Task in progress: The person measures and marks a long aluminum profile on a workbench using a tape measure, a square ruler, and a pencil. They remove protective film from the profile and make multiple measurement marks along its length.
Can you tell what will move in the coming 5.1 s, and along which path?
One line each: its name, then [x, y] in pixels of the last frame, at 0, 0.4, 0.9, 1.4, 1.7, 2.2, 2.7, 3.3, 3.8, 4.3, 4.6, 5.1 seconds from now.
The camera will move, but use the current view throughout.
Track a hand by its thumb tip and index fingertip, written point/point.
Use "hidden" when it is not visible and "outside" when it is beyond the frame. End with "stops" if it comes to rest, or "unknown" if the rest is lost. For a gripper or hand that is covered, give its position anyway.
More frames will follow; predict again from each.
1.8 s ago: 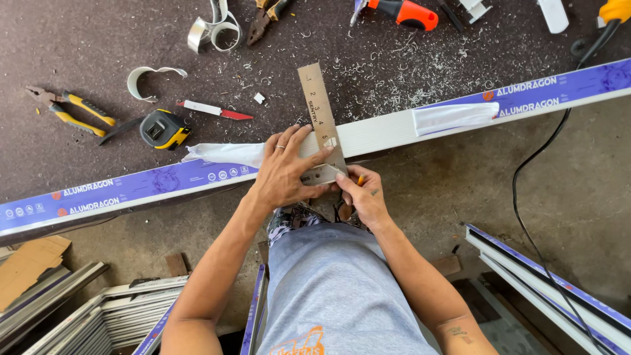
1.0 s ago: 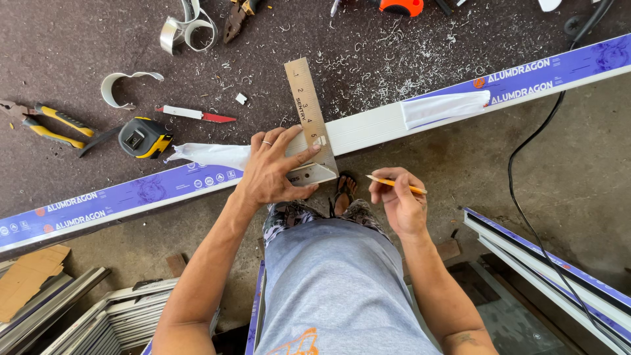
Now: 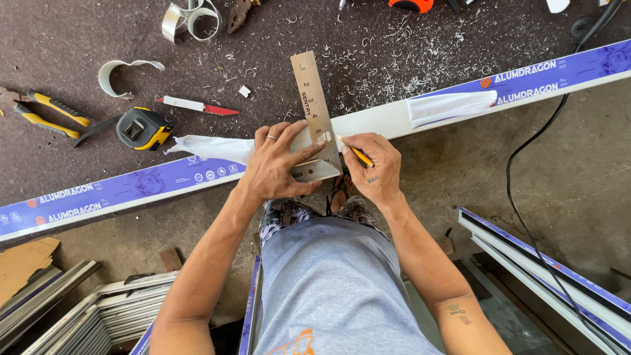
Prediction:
steel try square: [317, 114] [316, 116] [316, 115] [313, 114] [320, 60] [293, 37] [293, 37] [293, 37] [293, 37] [293, 37] [293, 37] hidden
yellow pencil: [359, 154] [362, 157] [364, 168] [401, 182] [404, 175] [394, 177] [389, 192] [369, 211] [415, 128] [406, 147] [406, 145] [412, 134]
yellow and black tape measure: [143, 129] [143, 129] [143, 129] [143, 129] [143, 129] [143, 129] [165, 177] [329, 221] [232, 176] [230, 179] [230, 177] [229, 172]
left hand: [316, 187]/[321, 147] [316, 187]/[321, 148] [317, 186]/[321, 148] [320, 179]/[312, 148] [305, 139]/[302, 106] [196, 110]/[171, 78] [138, 175]/[158, 156] [345, 252]/[330, 215] [257, 176]/[255, 167] [257, 168]/[249, 164] [256, 169]/[249, 160] [255, 164]/[250, 157]
right hand: [345, 146]/[345, 140] [347, 149]/[348, 145] [352, 161]/[350, 157] [398, 176]/[392, 170] [403, 169]/[396, 163] [420, 172]/[391, 172] [365, 186]/[361, 178] [342, 229]/[343, 214] [388, 133]/[391, 128] [378, 141]/[386, 138] [378, 138]/[385, 133] [381, 130]/[385, 126]

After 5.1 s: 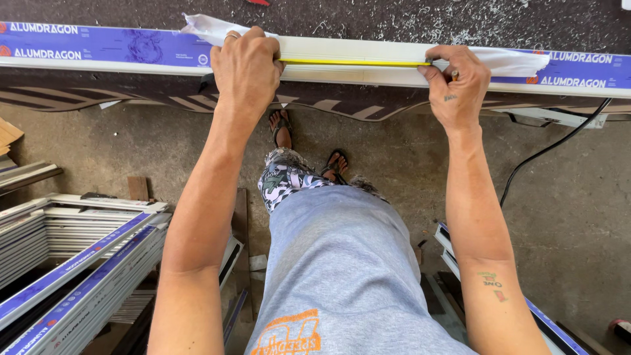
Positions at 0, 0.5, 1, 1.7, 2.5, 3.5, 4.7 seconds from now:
yellow pencil: [454, 73] [458, 72] [509, 79] [471, 75] [481, 74] [471, 58] [467, 60]
yellow and black tape measure: [245, 69] [250, 64] [246, 60] [250, 60] [251, 60] [255, 61] [250, 70]
left hand: [278, 61]/[275, 50] [282, 60]/[278, 49] [281, 56]/[277, 51] [281, 55]/[281, 49] [278, 56]/[279, 50] [280, 54]/[281, 50] [282, 69]/[283, 66]
right hand: [422, 63]/[429, 56] [423, 68]/[434, 51] [574, 79]/[501, 79] [466, 55]/[453, 59] [477, 59]/[468, 41] [464, 51]/[464, 50] [458, 55]/[454, 60]

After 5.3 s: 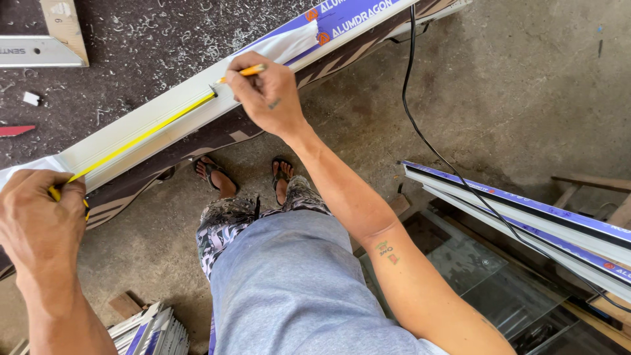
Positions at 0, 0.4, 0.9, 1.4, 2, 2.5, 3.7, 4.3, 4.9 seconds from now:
yellow pencil: [244, 73] [210, 144] [113, 172] [115, 171] [124, 169] [199, 93] [202, 82] hidden hidden
yellow and black tape measure: [57, 195] outside outside outside outside outside outside outside outside
left hand: [73, 192]/[71, 186] [68, 188]/[65, 187] [74, 176]/[70, 169] [89, 174]/[77, 168] [81, 175]/[73, 169] [68, 178]/[64, 170] outside outside outside
right hand: [231, 78]/[229, 80] [202, 143]/[200, 137] [97, 174]/[101, 167] [97, 174]/[104, 166] [118, 169]/[117, 166] [183, 109]/[180, 94] [197, 105]/[194, 102] unknown

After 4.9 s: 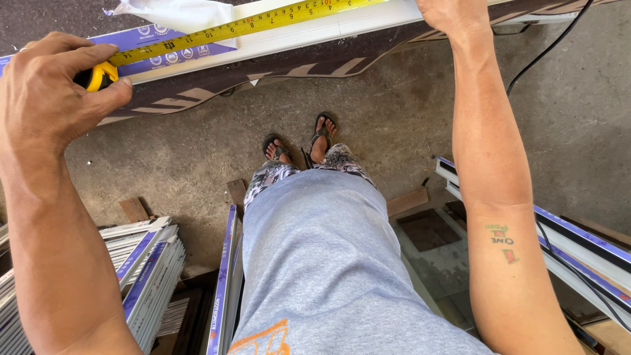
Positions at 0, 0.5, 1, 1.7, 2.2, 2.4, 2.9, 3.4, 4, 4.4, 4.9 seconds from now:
steel try square: hidden hidden hidden outside outside outside [290, 3] [237, 25] [232, 24] [227, 15] [225, 14]
yellow pencil: hidden outside outside [279, 37] [368, 66] [367, 84] [301, 93] [270, 105] [269, 107] [313, 109] [272, 51]
yellow and black tape measure: [97, 77] [102, 70] [113, 77] [250, 90] outside outside stops
left hand: [121, 86]/[99, 54] [121, 81]/[106, 50] [134, 87]/[115, 54] [262, 112]/[223, 15] outside outside [241, 88]/[240, 51] [216, 108]/[215, 23] [214, 100]/[224, 28] stops

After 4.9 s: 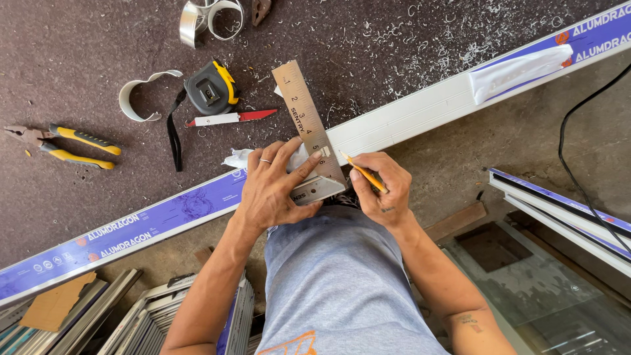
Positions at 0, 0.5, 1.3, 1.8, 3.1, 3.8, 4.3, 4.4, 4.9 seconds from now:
steel try square: [309, 128] [311, 126] [313, 128] [316, 127] [415, 96] stops
yellow pencil: [366, 174] [356, 173] [359, 176] [367, 187] [521, 169] [499, 138] [490, 140] [491, 141] [508, 156]
left hand: [317, 207]/[320, 154] [317, 206]/[320, 156] [317, 206]/[320, 155] [318, 206]/[321, 155] [429, 175]/[443, 122] stops
right hand: [356, 169]/[357, 162] [345, 166]/[347, 160] [349, 169]/[350, 164] [353, 179]/[351, 177] [510, 166]/[510, 161] [485, 134]/[489, 126] [475, 133]/[484, 126] [474, 134]/[483, 126] [496, 150]/[498, 146]

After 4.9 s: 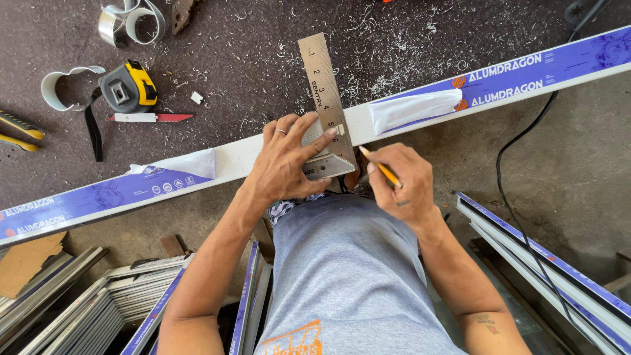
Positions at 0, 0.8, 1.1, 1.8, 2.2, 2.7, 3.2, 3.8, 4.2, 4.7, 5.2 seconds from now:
steel try square: [327, 105] [330, 114] [334, 109] [310, 117] [303, 118] [304, 124] [333, 111] [333, 137] [333, 138] [334, 140] [333, 134]
yellow pencil: [383, 169] [391, 191] [416, 198] [364, 162] [365, 167] [364, 162] [366, 146] [374, 161] [386, 167] [360, 174] [357, 171]
left hand: [325, 186]/[334, 134] [326, 190]/[335, 140] [332, 187]/[336, 148] [324, 175]/[332, 149] [337, 173]/[330, 154] [336, 174]/[334, 163] [326, 167]/[341, 160] [324, 168]/[336, 164] [323, 166]/[336, 164] stops
right hand: [373, 162]/[373, 158] [380, 193]/[380, 189] [426, 180]/[414, 196] [346, 153]/[341, 143] [348, 157]/[343, 147] [352, 153]/[347, 141] [352, 137]/[346, 128] [409, 158]/[373, 146] [380, 166]/[387, 151] [350, 166]/[358, 170] [346, 163]/[354, 168]

